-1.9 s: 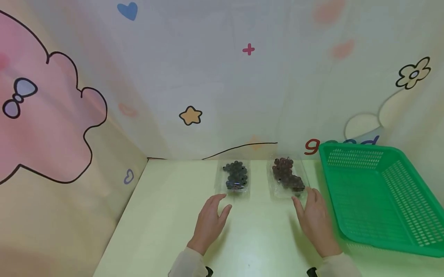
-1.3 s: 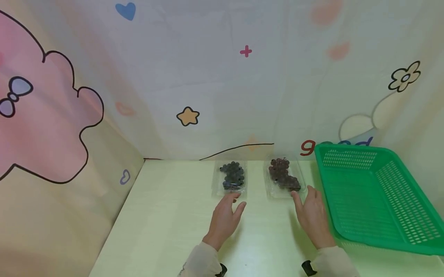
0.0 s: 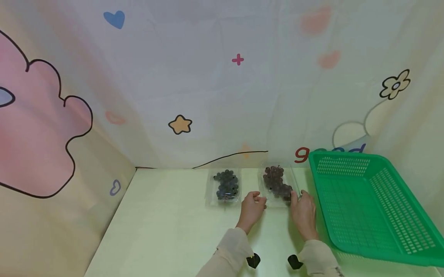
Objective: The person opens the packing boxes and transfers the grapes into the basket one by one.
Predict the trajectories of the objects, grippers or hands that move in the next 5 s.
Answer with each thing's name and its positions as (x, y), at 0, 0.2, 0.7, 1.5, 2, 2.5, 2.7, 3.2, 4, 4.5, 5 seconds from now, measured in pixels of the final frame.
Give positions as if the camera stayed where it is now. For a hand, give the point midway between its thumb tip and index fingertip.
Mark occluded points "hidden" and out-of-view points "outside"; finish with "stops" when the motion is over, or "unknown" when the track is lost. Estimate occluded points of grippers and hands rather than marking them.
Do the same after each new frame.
clear plastic clamshell box of red grapes: (278, 186) (279, 186) (278, 187) (277, 192) (275, 199) (274, 203) (274, 206) (273, 211) (271, 221) (271, 227) (268, 232)
left hand: (262, 192) (263, 192) (264, 193) (263, 199) (262, 207) (260, 212) (260, 214) (258, 221) (255, 232) (254, 237) (252, 243)
right hand: (296, 188) (295, 187) (294, 188) (291, 194) (290, 201) (289, 207) (289, 209) (288, 215) (286, 226) (286, 233) (284, 238)

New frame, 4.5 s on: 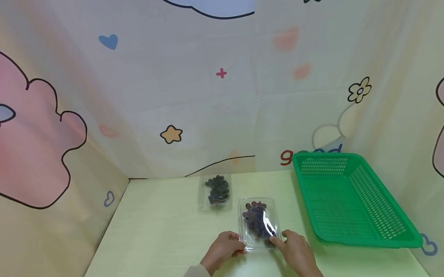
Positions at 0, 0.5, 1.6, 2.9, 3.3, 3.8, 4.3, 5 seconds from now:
clear plastic clamshell box of red grapes: (259, 224) (257, 229) (253, 234) (248, 235) (246, 236) (244, 238) (242, 242) (240, 244)
left hand: (245, 236) (243, 242) (240, 249) (241, 257) (242, 260) (244, 260) (241, 261) (222, 254)
right hand: (274, 230) (273, 235) (271, 240) (267, 234) (265, 234) (264, 230) (262, 228) (259, 228)

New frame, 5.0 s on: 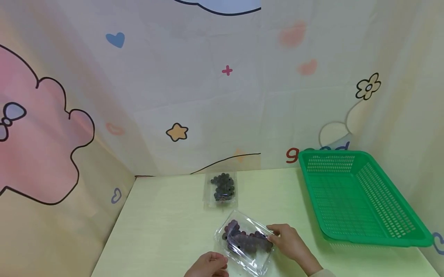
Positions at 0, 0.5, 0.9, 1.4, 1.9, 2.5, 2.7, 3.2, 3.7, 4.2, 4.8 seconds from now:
clear plastic clamshell box of red grapes: (246, 242) (243, 244) (244, 247) (244, 249) (245, 251) (248, 252) (251, 253) (258, 253) (264, 253) stops
left hand: (228, 251) (217, 242) (215, 237) (218, 242) (219, 249) (223, 255) (226, 257) (233, 259) (238, 258) stops
right hand: (265, 226) (263, 226) (262, 226) (260, 226) (259, 226) (262, 226) (264, 226) (269, 224) (275, 224) (277, 223) (272, 228)

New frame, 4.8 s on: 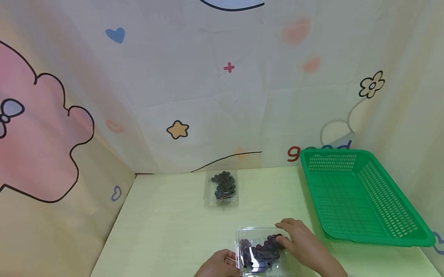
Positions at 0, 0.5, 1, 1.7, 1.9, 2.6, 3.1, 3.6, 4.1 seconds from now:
right hand: (273, 227) (266, 232) (255, 240) (246, 248) (245, 249) (238, 260) (238, 263) stops

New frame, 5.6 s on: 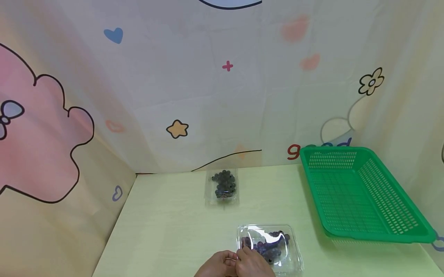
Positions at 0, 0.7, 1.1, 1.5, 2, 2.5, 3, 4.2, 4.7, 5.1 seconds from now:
right hand: (240, 260) (239, 261) (238, 260) (235, 257) (236, 252) (237, 252) (244, 250) (269, 247) (278, 246) (279, 248)

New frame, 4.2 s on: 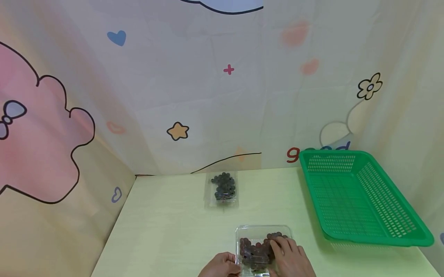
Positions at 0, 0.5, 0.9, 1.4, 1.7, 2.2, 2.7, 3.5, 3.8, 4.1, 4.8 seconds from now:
right hand: (269, 249) (277, 249) (279, 251) (279, 252) (278, 254) (279, 253) (280, 254) (281, 253) (281, 253) (284, 252) (288, 247)

